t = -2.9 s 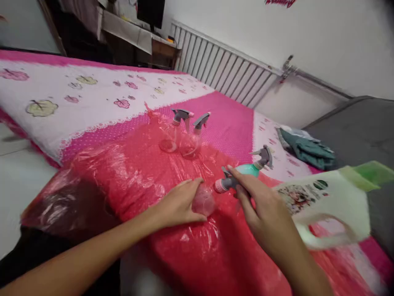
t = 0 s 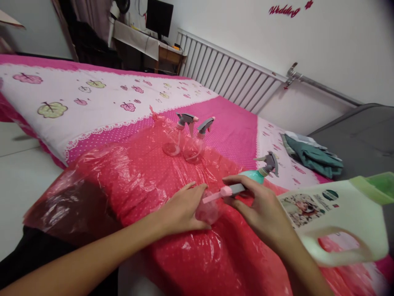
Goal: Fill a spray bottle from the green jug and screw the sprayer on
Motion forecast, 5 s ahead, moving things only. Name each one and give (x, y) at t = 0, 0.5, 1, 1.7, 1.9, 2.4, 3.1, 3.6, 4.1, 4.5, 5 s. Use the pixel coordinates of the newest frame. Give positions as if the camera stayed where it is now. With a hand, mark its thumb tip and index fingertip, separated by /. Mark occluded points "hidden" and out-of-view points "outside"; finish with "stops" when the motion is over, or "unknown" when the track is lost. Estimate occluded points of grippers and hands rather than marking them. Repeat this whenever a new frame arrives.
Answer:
grey and pink trigger sprayer head: (233, 191) (237, 186) (234, 185) (234, 185) (234, 185) (234, 184) (226, 180) (233, 190) (240, 194) (244, 197) (244, 200)
left hand: (212, 227)/(217, 196) (212, 227)/(217, 187) unknown
right hand: (222, 194)/(221, 186) (226, 191)/(231, 191) (220, 193)/(226, 192) (222, 193)/(229, 179) (221, 188)/(238, 184) (223, 187)/(231, 189) (233, 201)/(244, 201) (229, 191)/(232, 194) (230, 197)/(238, 191) (242, 206)/(231, 187) (248, 211)/(235, 184)

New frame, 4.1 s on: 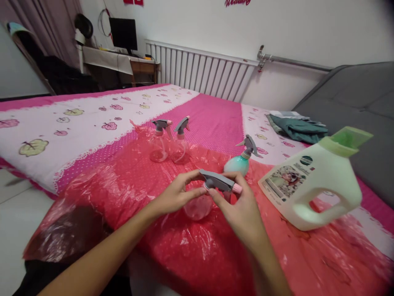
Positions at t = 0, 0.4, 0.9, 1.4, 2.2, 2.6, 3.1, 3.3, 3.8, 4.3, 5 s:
grey and pink trigger sprayer head: (219, 183) (218, 184) (219, 187) (218, 186) (210, 178) (211, 175) (215, 176) (216, 177) (215, 173) (219, 177) (221, 181)
left hand: (213, 190)/(215, 181) (209, 188)/(217, 176) (213, 191)/(218, 184) (208, 207)/(212, 182) (209, 210)/(208, 184) (208, 209)/(207, 182) (208, 208)/(206, 183) (208, 208)/(206, 183) (206, 219)/(209, 182) (211, 228)/(209, 182) (206, 230)/(215, 184)
right hand: (209, 188)/(217, 181) (218, 193)/(204, 179) (226, 196)/(208, 175) (219, 192)/(201, 179) (207, 189)/(208, 179) (200, 185)/(205, 179) (197, 186)/(205, 179) (204, 184)/(207, 180) (202, 181)/(202, 180) (207, 186)/(202, 182) (210, 198)/(205, 188)

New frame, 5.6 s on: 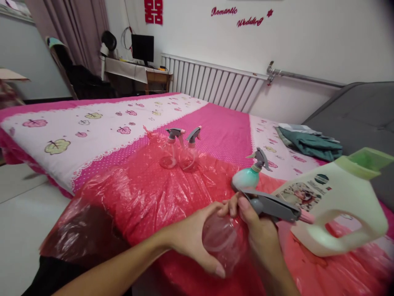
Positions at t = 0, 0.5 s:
translucent pink spray bottle: (223, 240) (228, 259)
grey and pink trigger sprayer head: (274, 208) (303, 240)
left hand: (226, 294)/(231, 219) outside/(253, 258)
right hand: (237, 195)/(236, 214) (242, 215)/(240, 218)

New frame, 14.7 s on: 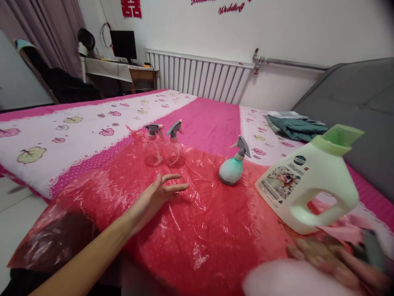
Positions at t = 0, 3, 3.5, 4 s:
translucent pink spray bottle: hidden (293, 281) (321, 293) (292, 276)
grey and pink trigger sprayer head: hidden (297, 219) (348, 229) outside
left hand: (167, 175)/(180, 180) outside/(229, 260) (185, 207)/(189, 207) (181, 204)/(188, 205)

